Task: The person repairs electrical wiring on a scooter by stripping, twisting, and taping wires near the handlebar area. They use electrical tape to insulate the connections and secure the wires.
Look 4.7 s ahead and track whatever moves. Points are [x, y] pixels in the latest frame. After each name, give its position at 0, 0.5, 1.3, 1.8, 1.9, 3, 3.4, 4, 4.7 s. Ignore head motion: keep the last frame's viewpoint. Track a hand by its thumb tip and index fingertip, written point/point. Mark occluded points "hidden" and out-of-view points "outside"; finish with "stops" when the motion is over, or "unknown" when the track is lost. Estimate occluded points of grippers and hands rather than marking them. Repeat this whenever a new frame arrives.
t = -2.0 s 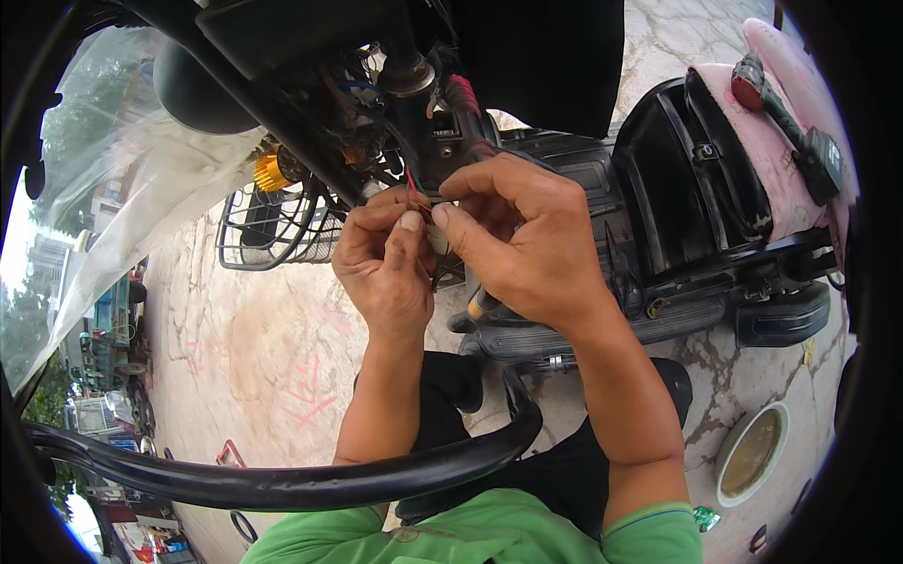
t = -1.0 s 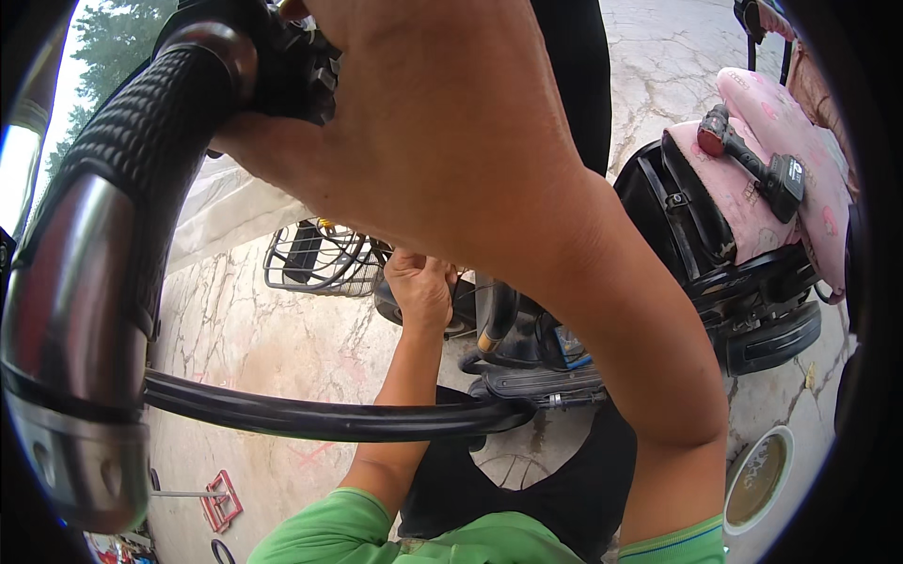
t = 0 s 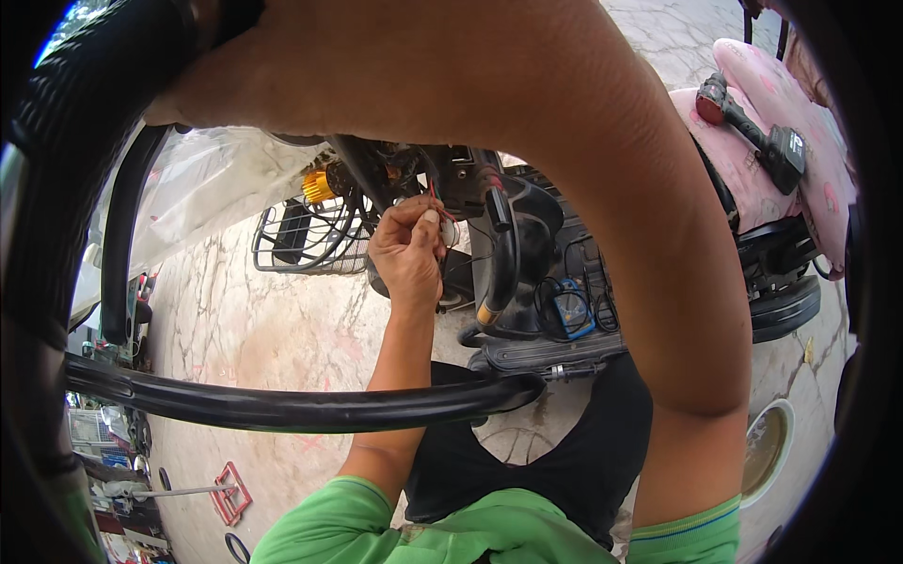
red and green wire bundle with white connector: [440, 211] [440, 211] [437, 222] [434, 230] [436, 227] [458, 218] [464, 216] [455, 215] [465, 215]
bunch of keys: hidden hidden [524, 6] [417, 20] [420, 21] [464, 54] [461, 57] [437, 28] [453, 23]
left hand: [428, 212]/[426, 214] [426, 212]/[422, 216] [413, 216]/[409, 224] [427, 230]/[414, 237] [427, 231]/[418, 236] [452, 223]/[444, 225] [455, 219]/[448, 222] [448, 222]/[440, 225] [454, 213]/[447, 218]
right hand: [231, 68]/outside [268, 45]/outside [328, 51]/outside [415, 14]/[401, 20] [415, 14]/[401, 23] [409, 5]/[412, 25] [410, 0]/[410, 26] [411, 4]/[400, 22] outside/[444, 5]

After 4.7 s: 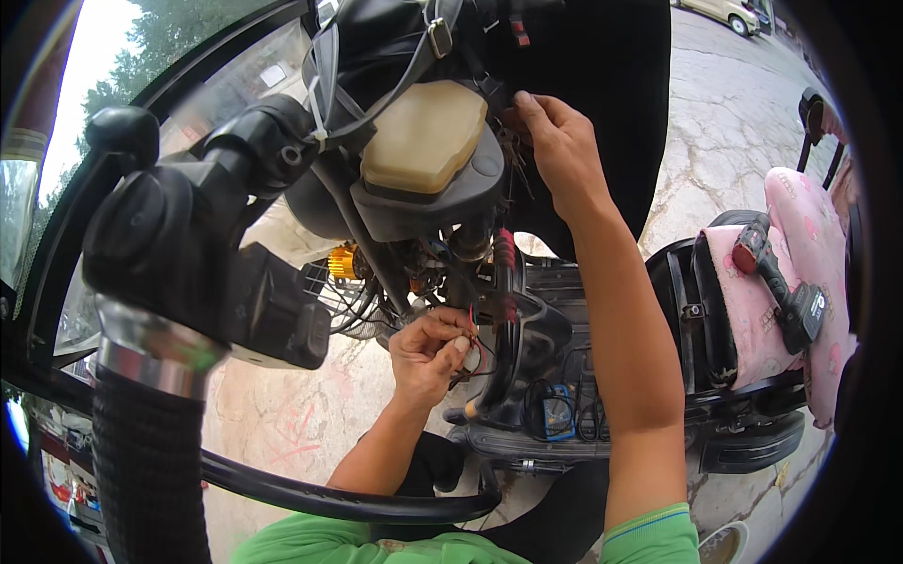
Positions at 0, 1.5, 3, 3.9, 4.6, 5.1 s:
red and green wire bundle with white connector: [473, 338] hidden [473, 333] [471, 330] [445, 332] [425, 330]
thin red wire: hidden hidden [481, 361] hidden [495, 352] [398, 406]
bunch of keys: [514, 138] hidden [510, 164] stops
left hand: [463, 336]/[456, 336] [459, 323]/[452, 310] [460, 332]/[454, 329] [458, 336]/[451, 332] [418, 330]/[418, 325] [406, 327]/[405, 321]
right hand: [517, 97]/[510, 105] [272, 270]/[187, 148] [493, 338]/[492, 337] [481, 342]/[480, 343] [513, 327]/[508, 329] [424, 416]/[426, 404]

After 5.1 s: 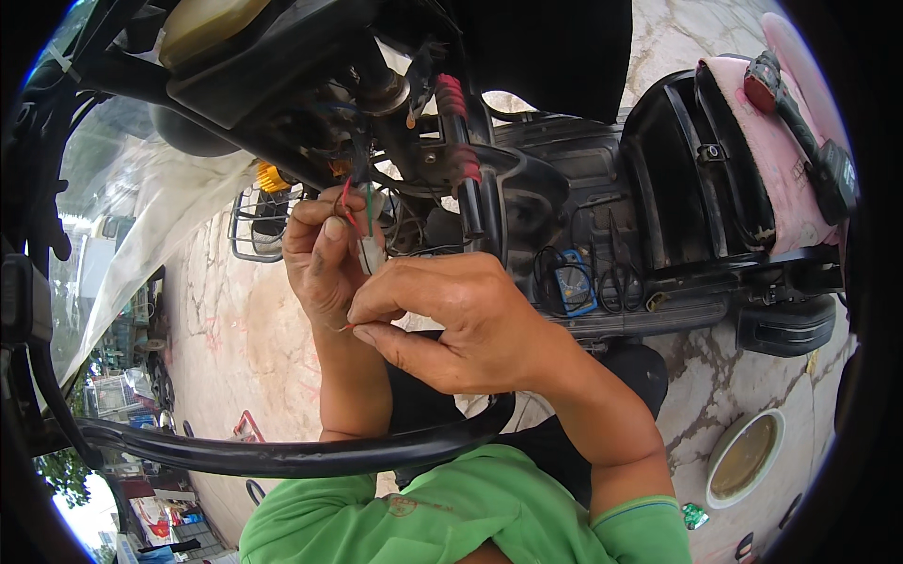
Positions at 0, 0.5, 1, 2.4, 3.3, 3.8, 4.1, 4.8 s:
red and green wire bundle with white connector: [361, 223] [337, 243] [322, 266] [308, 255] [313, 236] [336, 238] [369, 228] [396, 206]
thin red wire: [346, 327] [343, 340] [313, 352] hidden [369, 275] [403, 270] [416, 273] [462, 240]
left hand: [333, 226]/[336, 219] [309, 247]/[307, 234] [308, 274]/[303, 266] [287, 273]/[280, 255] [293, 246]/[290, 239] [315, 244]/[318, 233] [349, 236]/[348, 224] [397, 230]/[390, 217]
right hand: [375, 334]/[368, 320] [357, 348]/[356, 336] [332, 363]/[327, 349] [339, 321]/[341, 315] [383, 193]/[358, 159] [422, 205]/[410, 210] [410, 267]/[412, 250] [413, 250]/[413, 226]

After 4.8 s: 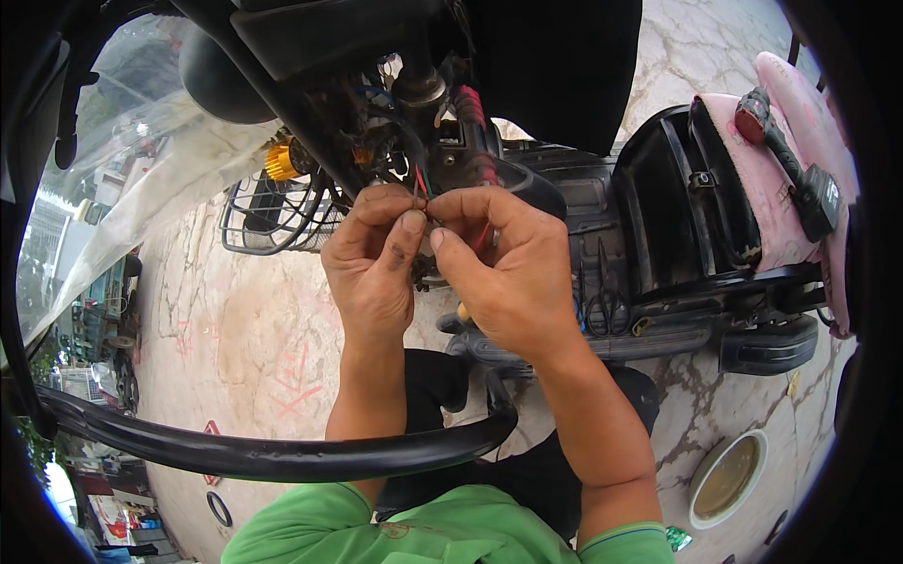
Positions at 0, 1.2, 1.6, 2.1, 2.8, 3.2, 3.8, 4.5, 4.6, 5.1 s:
red and green wire bundle with white connector: [422, 195] [434, 188] [438, 185] [445, 188] [418, 211] [414, 228] [420, 209] [445, 184] [445, 181] [439, 188]
thin red wire: [483, 237] [502, 230] [506, 217] [505, 222] [465, 247] [465, 247] [465, 247] hidden hidden hidden
bunch of keys: outside outside outside outside outside outside [458, 3] hidden hidden hidden
left hand: [419, 220]/[413, 206] [423, 227]/[420, 209] [428, 215]/[428, 190] [443, 217]/[435, 196] [413, 211]/[399, 208] [392, 219]/[379, 213] [413, 212]/[396, 208] [439, 203]/[432, 192] [438, 204]/[433, 186] [435, 216]/[431, 199]
right hand: [436, 240]/[436, 217] [449, 222]/[454, 206] [457, 223]/[460, 212] [462, 223]/[467, 209] [498, 136]/[501, 122] outside [481, 56]/[486, 36] [474, 235]/[462, 197] [475, 233]/[461, 194] [463, 229]/[453, 207]

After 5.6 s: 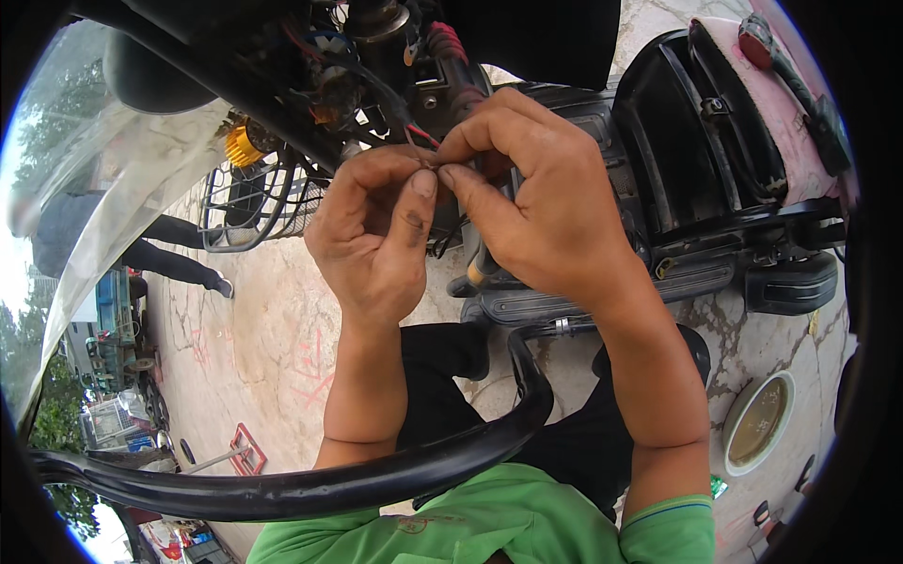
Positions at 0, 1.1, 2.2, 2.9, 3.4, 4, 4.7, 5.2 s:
red and green wire bundle with white connector: [423, 141] [427, 141] [433, 158] [440, 170] [429, 159] [446, 149] [431, 148] [439, 153]
left hand: [424, 176]/[415, 166] [432, 210]/[426, 193] [417, 182]/[420, 162] [401, 181]/[435, 157] [398, 166]/[397, 134] [393, 158]/[401, 134] [407, 172]/[393, 146] [406, 167]/[405, 143]
right hand: [461, 172]/[460, 154] [457, 173]/[458, 162] [453, 187]/[456, 168] [447, 171]/[447, 173] [442, 173]/[449, 149] [453, 159]/[450, 133] [443, 158]/[439, 137] [450, 164]/[446, 147]

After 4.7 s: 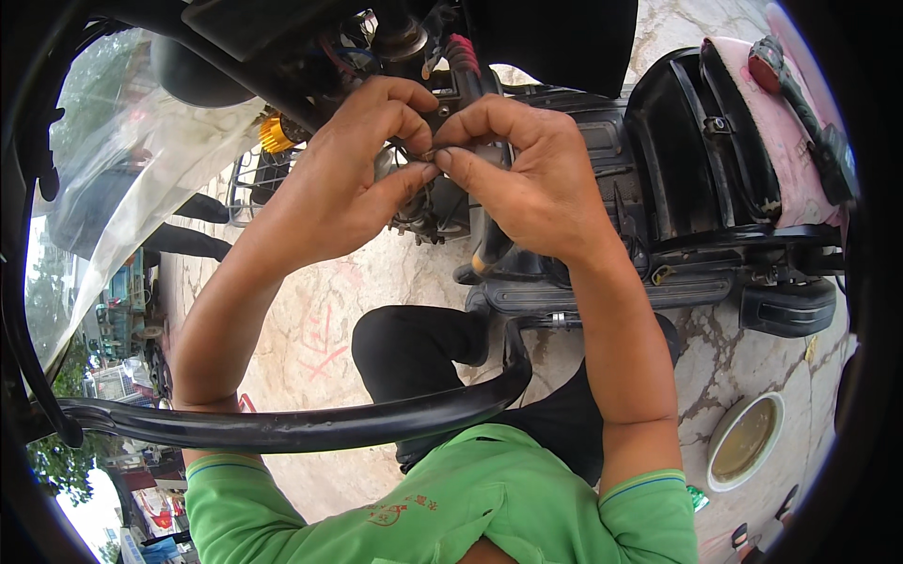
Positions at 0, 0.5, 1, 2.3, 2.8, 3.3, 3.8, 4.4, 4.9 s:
red and green wire bundle with white connector: [440, 152] [447, 157] [451, 156] [416, 180] [409, 178] [393, 166] [396, 167] [398, 169] [403, 170]
left hand: [419, 171]/[409, 148] [419, 167]/[418, 148] [413, 167]/[428, 151] [403, 202]/[404, 199] [388, 187]/[393, 186] [390, 191]/[397, 192] [395, 199]/[384, 189] [392, 208]/[391, 192] [392, 210]/[397, 192]
right hand: [449, 162]/[448, 143] [455, 167]/[454, 152] [457, 159]/[460, 147] [442, 225]/[426, 198] [432, 229]/[418, 203] [423, 195]/[417, 181] [418, 200]/[418, 189] [417, 200]/[419, 193] [427, 199]/[425, 194]

